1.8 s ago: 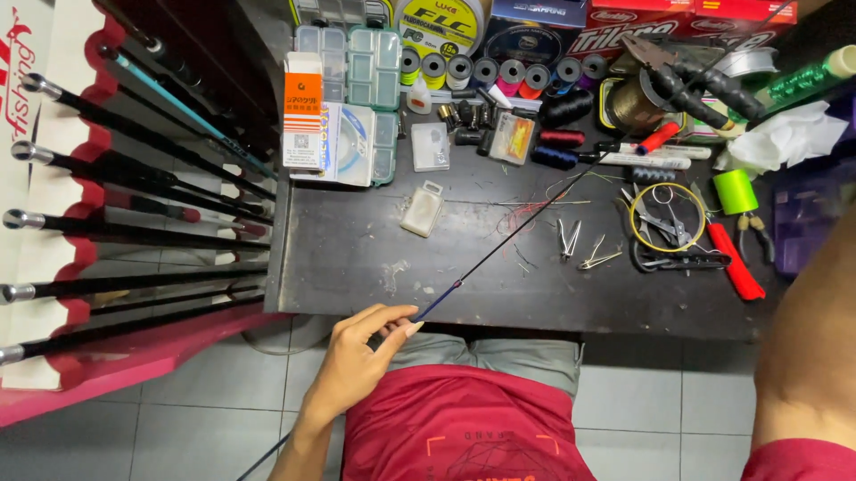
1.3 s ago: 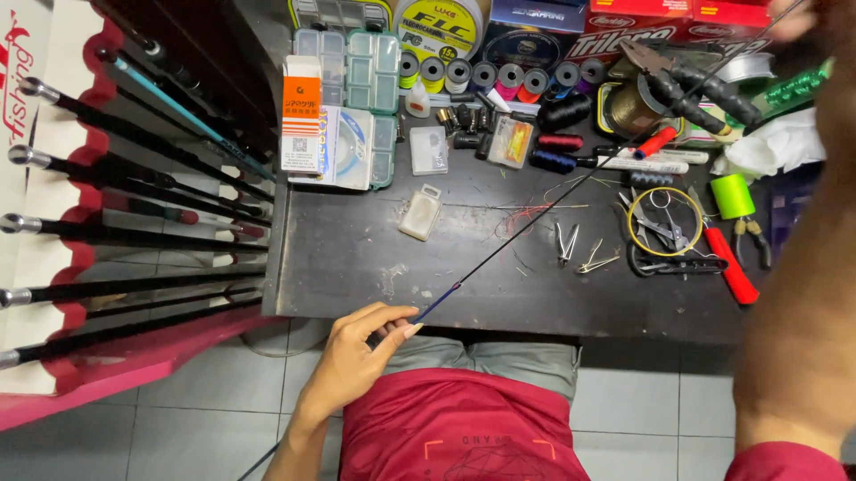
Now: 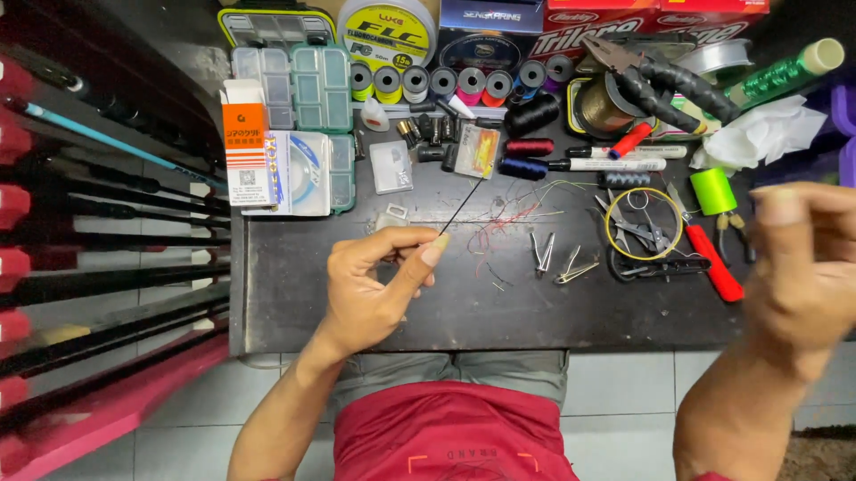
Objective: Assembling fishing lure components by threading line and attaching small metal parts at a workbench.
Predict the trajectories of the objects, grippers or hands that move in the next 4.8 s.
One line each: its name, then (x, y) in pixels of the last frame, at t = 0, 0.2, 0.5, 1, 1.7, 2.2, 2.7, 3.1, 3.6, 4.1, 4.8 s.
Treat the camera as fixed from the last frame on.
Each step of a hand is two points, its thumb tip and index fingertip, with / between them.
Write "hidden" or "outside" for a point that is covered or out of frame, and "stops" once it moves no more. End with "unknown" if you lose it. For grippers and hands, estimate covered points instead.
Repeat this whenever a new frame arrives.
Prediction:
thin dark fishing rod: (449, 223) (461, 220) (486, 180) (458, 184) (463, 197) (455, 242) (428, 354) (415, 393) (466, 256) (486, 221) (508, 179)
navy blue thread spool: (523, 168) (523, 168) (523, 168) (547, 164) (805, 95) (736, 127) (530, 171) (519, 171) (528, 169) stops
left hand: (437, 250)/(447, 242) (447, 244)/(455, 232) (474, 205)/(485, 192) (505, 176)/(502, 139) (507, 201)/(520, 222) (498, 265)/(509, 284) (478, 384)/(497, 399) (467, 438)/(487, 442) (498, 271)/(510, 287) (476, 243)/(501, 228) (504, 197)/(503, 183)
right hand: (734, 193)/(738, 195) (597, 209)/(601, 191) (532, 183)/(535, 162) (555, 171)/(544, 153) (841, 103)/(784, 88) (734, 142)/(745, 126) (532, 182)/(533, 156) (524, 181)/(527, 155) (536, 258)/(481, 240) (558, 219)/(555, 221) (605, 153)/(604, 162)

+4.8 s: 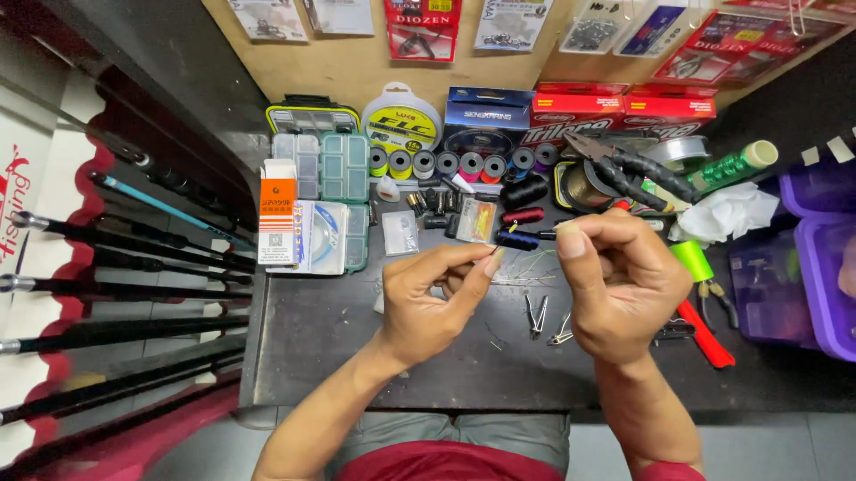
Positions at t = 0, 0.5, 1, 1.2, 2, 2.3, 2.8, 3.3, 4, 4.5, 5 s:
thin dark fishing rod: (498, 247) (531, 223) (533, 233) (532, 233) (538, 221) (540, 230) (545, 243) stops
left hand: (494, 261)/(494, 250) (521, 233)/(526, 218) (541, 234)/(530, 195) (534, 238)/(527, 203) (530, 234)/(534, 207) (534, 249)/(544, 216) (534, 257)/(552, 230) (535, 256)/(556, 232) (543, 255)/(557, 222) stops
right hand: (573, 229)/(574, 236) (575, 230)/(578, 228) (586, 237)/(591, 235) (574, 237)/(581, 236) (569, 234)/(580, 233) (577, 239)/(592, 179) (572, 247)/(557, 221) (570, 245)/(555, 217) (564, 238)/(560, 217) (573, 237)/(562, 219) (563, 236)/(563, 221)

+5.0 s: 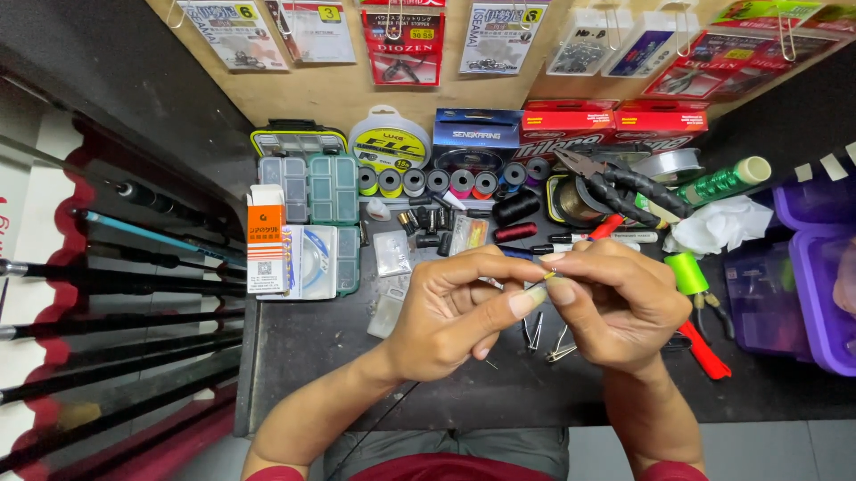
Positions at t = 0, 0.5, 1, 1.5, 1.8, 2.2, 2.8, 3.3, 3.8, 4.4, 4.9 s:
thin dark fishing rod: (534, 285) (521, 290) (521, 269) (519, 268) (517, 268) (515, 269) (502, 282) (512, 274) (517, 269) (523, 267) (525, 267)
left hand: (529, 300)/(543, 268) (535, 307)/(538, 268) (509, 271)/(522, 268) (507, 270)/(518, 272) (506, 267)/(520, 269) (504, 268)/(517, 271) (504, 300)/(500, 264) (514, 282)/(524, 258) (516, 290)/(524, 265) stops
right hand: (550, 281)/(550, 264) (543, 280)/(542, 264) (531, 279)/(533, 280) (539, 272)/(538, 276) (531, 272)/(531, 280) (526, 273)/(524, 286) (528, 263)/(531, 271) (538, 264)/(541, 270) (558, 273)/(558, 279) stops

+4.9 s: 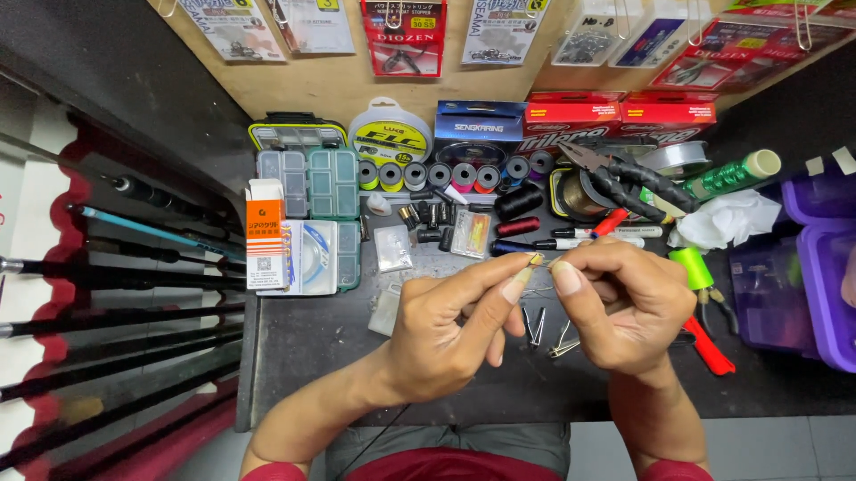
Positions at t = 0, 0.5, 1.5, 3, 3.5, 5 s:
left hand: (514, 291)/(534, 261) (515, 294)/(542, 264) (526, 298)/(534, 264) (516, 292)/(538, 277) (512, 289)/(540, 279) (509, 287)/(522, 276)

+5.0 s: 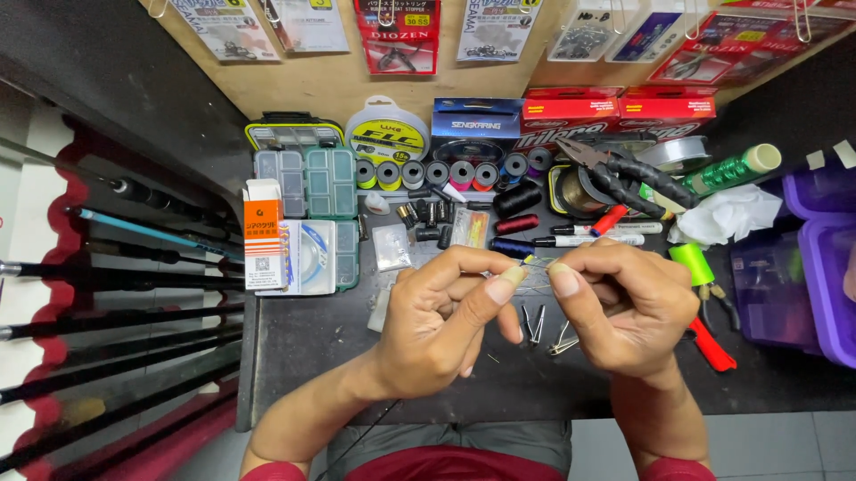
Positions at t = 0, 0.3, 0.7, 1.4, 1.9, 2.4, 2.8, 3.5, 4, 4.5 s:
thin dark fishing rod: (520, 265) (520, 265) (516, 262) (523, 267) (517, 265) (527, 267) (530, 268) (529, 277) (532, 281) (530, 284)
left hand: (504, 287)/(517, 275) (499, 285)/(517, 275) (493, 280)/(521, 281) (506, 288)/(523, 276) (513, 290)/(519, 267) (508, 286)/(527, 280) (510, 286)/(534, 285) (516, 292)/(538, 287) (521, 297)/(537, 292) (517, 300)/(538, 290)
right hand: (560, 267)/(561, 274) (562, 266)/(564, 273) (560, 267)/(563, 273) (559, 268)/(560, 275) (559, 269)/(559, 274) (554, 270)/(553, 271) (561, 278)/(547, 262) (540, 280)/(539, 266) (550, 284)/(544, 272) (547, 294)/(537, 274)

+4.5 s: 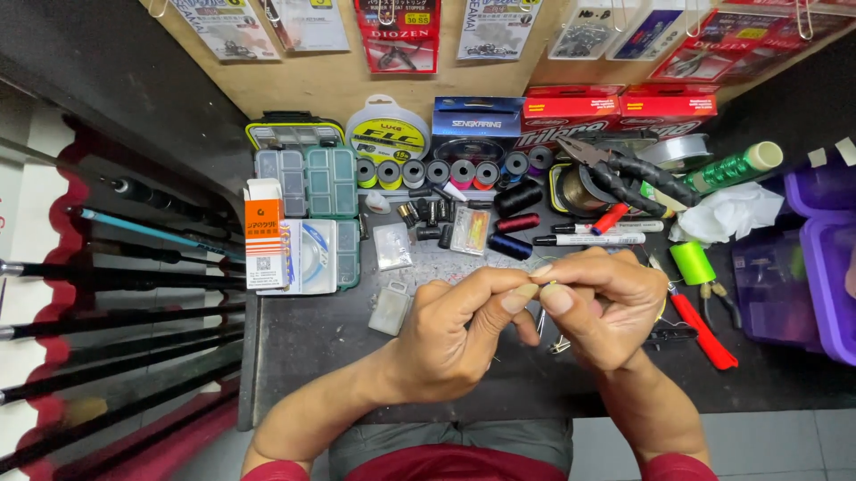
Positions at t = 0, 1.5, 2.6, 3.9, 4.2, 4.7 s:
thin dark fishing rod: (531, 282) (526, 264) (478, 292) (443, 261) stops
loose piece of red thread: hidden hidden hidden (491, 284) (491, 283) (514, 289)
left hand: (518, 297)/(539, 288) (508, 286)/(527, 278) (509, 276)/(521, 249) (461, 261)/(460, 233) (463, 266)/(465, 239) (466, 264)/(467, 236)
right hand: (548, 291)/(538, 272) (563, 270)/(561, 268) (555, 256)/(554, 258) (510, 287)/(513, 277) (501, 276)/(507, 272) (536, 288)/(543, 291)

